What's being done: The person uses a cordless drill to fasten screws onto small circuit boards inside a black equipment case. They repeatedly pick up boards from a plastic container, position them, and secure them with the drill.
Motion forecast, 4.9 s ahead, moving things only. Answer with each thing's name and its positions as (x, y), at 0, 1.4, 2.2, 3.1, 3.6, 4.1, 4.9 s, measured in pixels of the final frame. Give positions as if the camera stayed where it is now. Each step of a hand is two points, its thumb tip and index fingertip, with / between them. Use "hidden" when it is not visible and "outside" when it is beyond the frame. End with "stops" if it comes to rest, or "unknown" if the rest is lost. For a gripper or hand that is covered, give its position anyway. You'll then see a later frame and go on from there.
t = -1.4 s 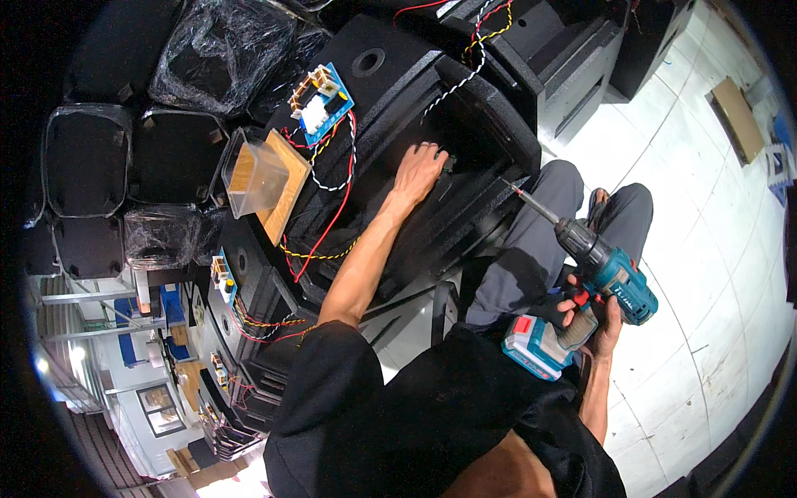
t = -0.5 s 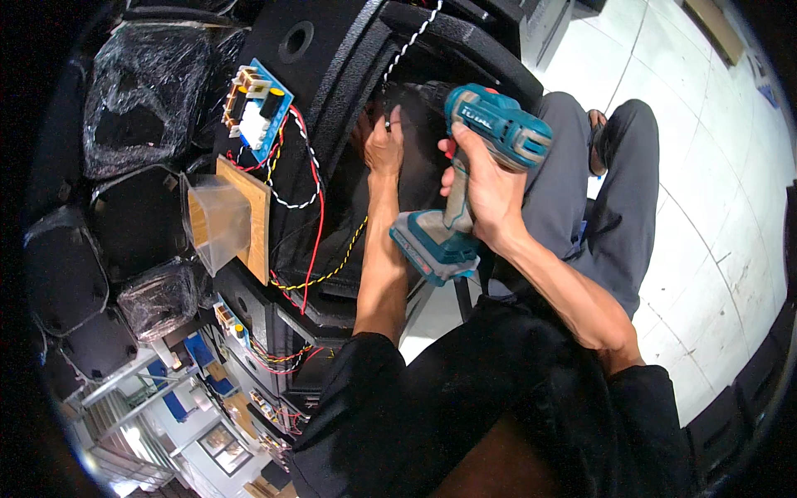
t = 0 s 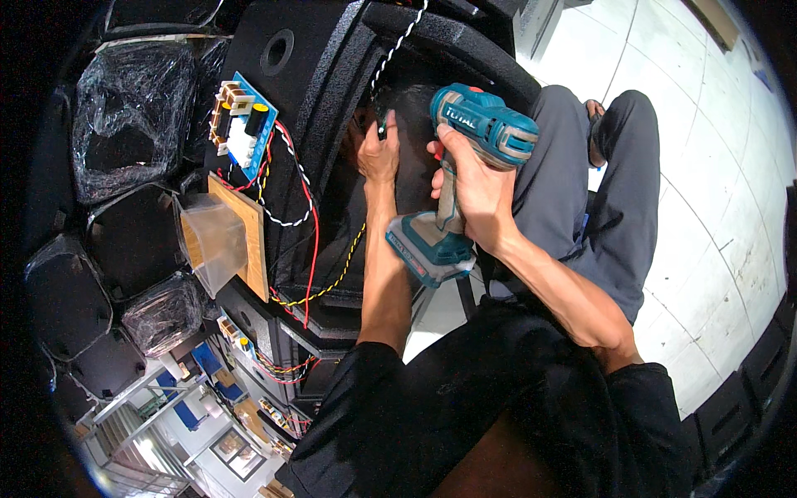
teal cordless drill: (471, 147) (449, 138) (447, 137) (446, 133) (447, 129) (517, 174) (560, 215)
small green circuit board: (382, 124) (390, 104) (395, 112) (390, 108) (390, 106) (384, 110) (377, 116)
left hand: (395, 121)/(381, 122) (399, 117)/(377, 105) (402, 122)/(385, 112) (396, 113)/(387, 112) (396, 116)/(387, 113) (392, 133)/(370, 130) (389, 211)/(374, 193)
right hand: (443, 133)/(445, 126) (420, 123)/(426, 123) (417, 131)/(426, 122) (416, 127)/(423, 130) (419, 123)/(426, 124) (488, 169)/(490, 162) (542, 214)/(534, 211)

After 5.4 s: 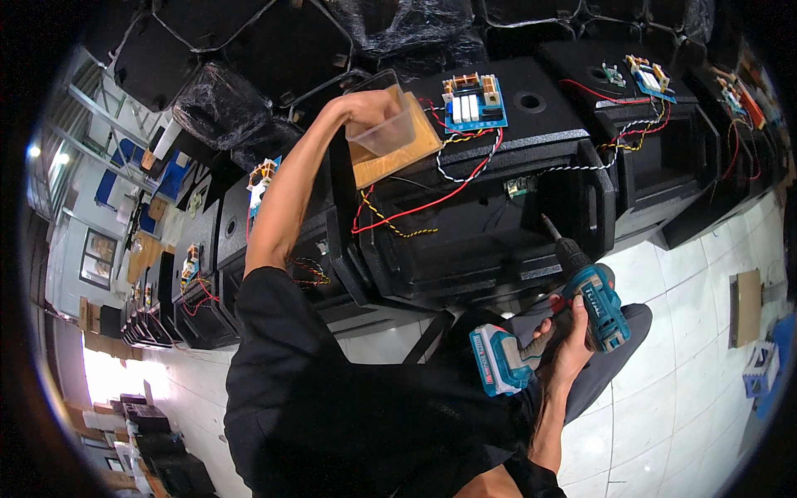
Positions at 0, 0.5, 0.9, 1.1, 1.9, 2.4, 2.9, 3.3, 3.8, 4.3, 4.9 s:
teal cordless drill: (585, 305) (582, 303) (579, 309) (574, 308) (568, 303) (561, 294) (536, 263) (536, 261) (533, 260) (530, 256) (526, 251)
left hand: (386, 136)/(394, 128) (377, 132)/(377, 129) (399, 110)/(398, 100) (477, 178)/(482, 176) (494, 195)/(503, 192) (498, 194)/(507, 193) (497, 201)/(504, 209) (489, 190)/(482, 183) (499, 187)/(491, 174) (495, 192)/(491, 177) (501, 186)/(497, 171)
right hand: (582, 297)/(575, 293) (581, 297)/(572, 293) (580, 303)/(569, 297) (574, 311)/(555, 300) (567, 307)/(544, 301) (561, 290)/(538, 288) (530, 252)/(525, 254) (529, 247)/(531, 245) (522, 247)/(524, 246) (518, 243)/(521, 244) (514, 236)/(515, 241)

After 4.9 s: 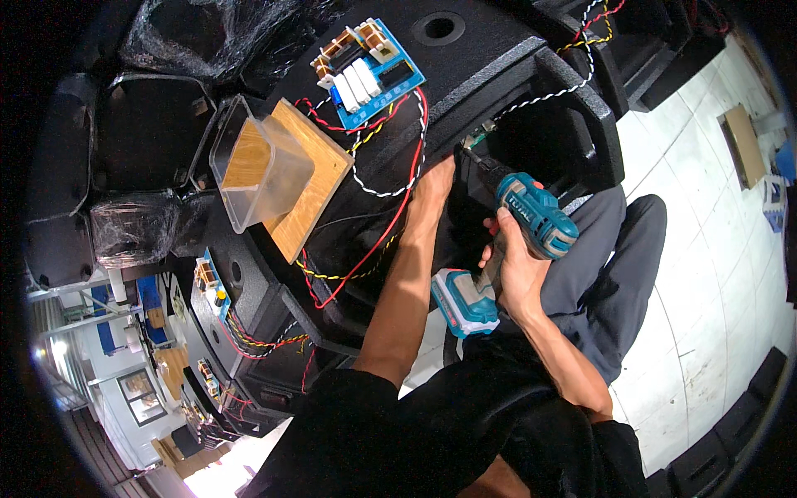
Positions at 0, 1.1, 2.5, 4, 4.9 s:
teal cordless drill: (523, 222) (515, 224) (515, 212) (557, 238) (682, 281)
left hand: (453, 138)/(440, 122) (457, 141)/(441, 132) (442, 190)/(430, 185) (453, 172)/(439, 161) (475, 146)/(464, 144)
right hand: (502, 213)/(504, 211) (496, 211)/(493, 215) (492, 196)/(488, 211) (544, 228)/(534, 234) (687, 274)/(667, 275)

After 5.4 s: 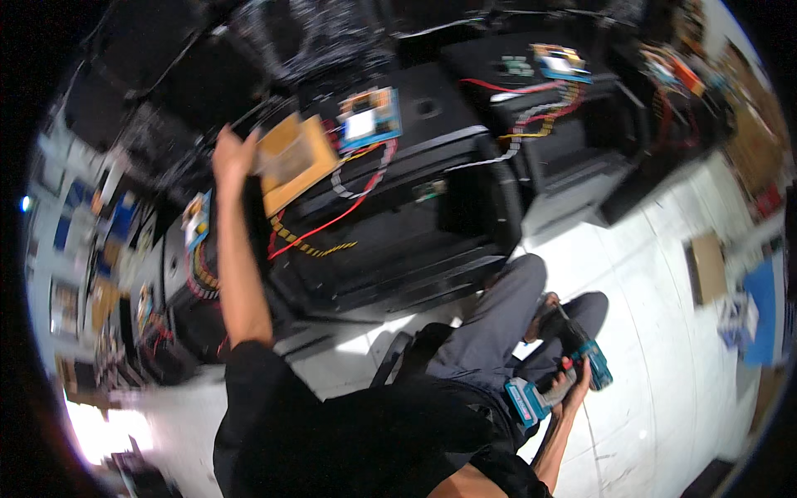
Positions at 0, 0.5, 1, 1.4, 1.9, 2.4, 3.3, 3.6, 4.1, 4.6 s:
teal cordless drill: (583, 361) (578, 372) (581, 365) (618, 358) (643, 347) (677, 312) (685, 289) stops
clear plastic container on wooden base: (293, 156) (290, 151) (310, 94) (463, 68) (471, 66) (490, 67) (520, 63) stops
small green circuit board: (517, 67) (517, 67) (517, 67) (517, 67) (517, 67) (517, 67) (517, 67) (537, 47) (579, 126) (567, 144)
left hand: (261, 127)/(238, 124) (258, 146)/(266, 138) (250, 88)/(259, 77) (402, 48)/(410, 46) (432, 45)/(437, 45) (452, 50)/(453, 45) (487, 44)/(481, 45) (514, 20)/(506, 22) (563, 110)/(556, 107) (551, 127)/(545, 128)
right hand: (590, 361)/(578, 358) (586, 366)/(570, 364) (588, 365)/(575, 364) (622, 357)/(609, 356) (650, 347)/(638, 348) (682, 308)/(672, 311) (691, 292)/(680, 290) (691, 287)/(681, 286) (694, 283)/(685, 283) (696, 283)/(687, 284)

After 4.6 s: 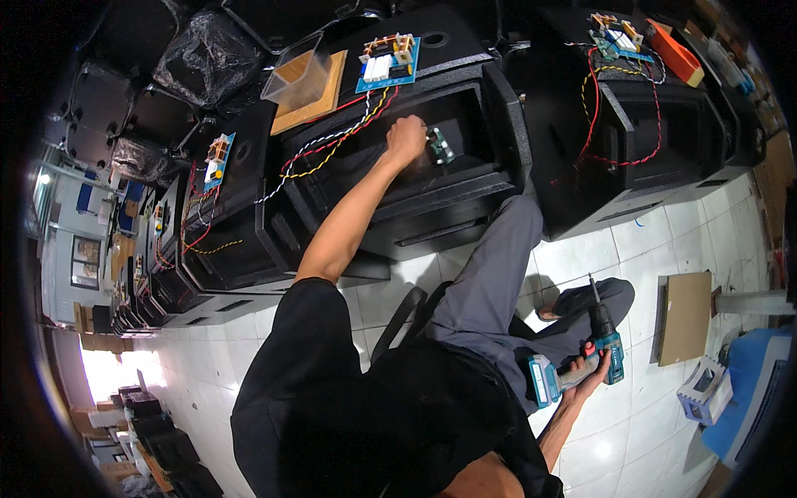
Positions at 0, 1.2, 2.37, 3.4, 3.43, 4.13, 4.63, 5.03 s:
teal cordless drill: (600, 351) (589, 352) (595, 358) (594, 349) (593, 349) (588, 325) (581, 323) (535, 267)
small green circuit board: (605, 49) (587, 40) (657, 133) stops
left hand: (420, 127)/(419, 127) (595, 33)/(575, 29) (631, 221)/(631, 209) (300, 102)/(302, 97) (300, 102)/(301, 98) (289, 84)/(283, 88) (331, 84)/(344, 84) (418, 134)/(426, 136)
right hand: (611, 352)/(599, 347) (595, 356)/(580, 348) (602, 363)/(586, 352) (605, 351)/(592, 350) (605, 350)/(592, 349) (598, 332)/(586, 323) (588, 339)/(555, 320) (537, 288)/(509, 261)

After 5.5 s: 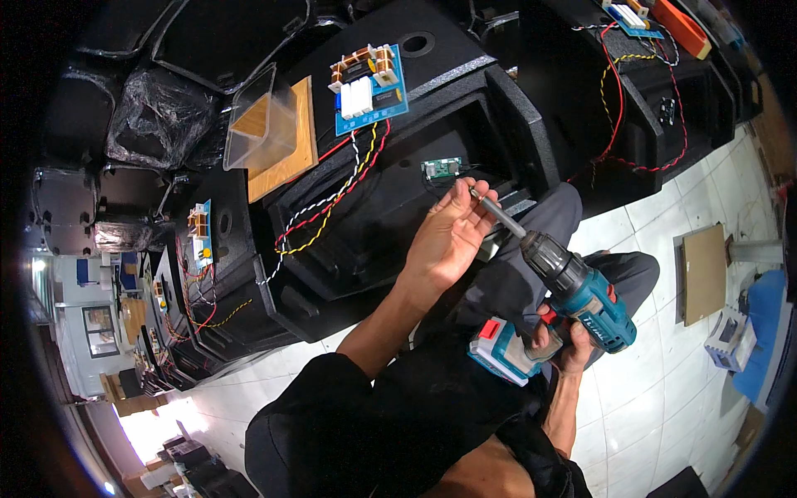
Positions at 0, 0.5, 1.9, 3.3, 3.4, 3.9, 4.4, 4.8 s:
teal cordless drill: (580, 301) (583, 306) (508, 196) (500, 183) (499, 182) (497, 178) stops
small green circuit board: (442, 169) (442, 169) (445, 134) stops
left hand: (457, 186)/(466, 184) (473, 192)/(485, 189) (448, 144)/(435, 141) (451, 146)/(440, 145) (451, 146)/(441, 144) (452, 149)/(445, 136) (453, 148)/(446, 128) (453, 148)/(447, 129)
right hand: (577, 327)/(554, 298) (577, 326)/(552, 303) (496, 181)/(489, 182) (486, 168)/(481, 172) (485, 168)/(482, 171) (479, 163)/(480, 167) (477, 157)/(478, 165) (476, 160)/(486, 157)

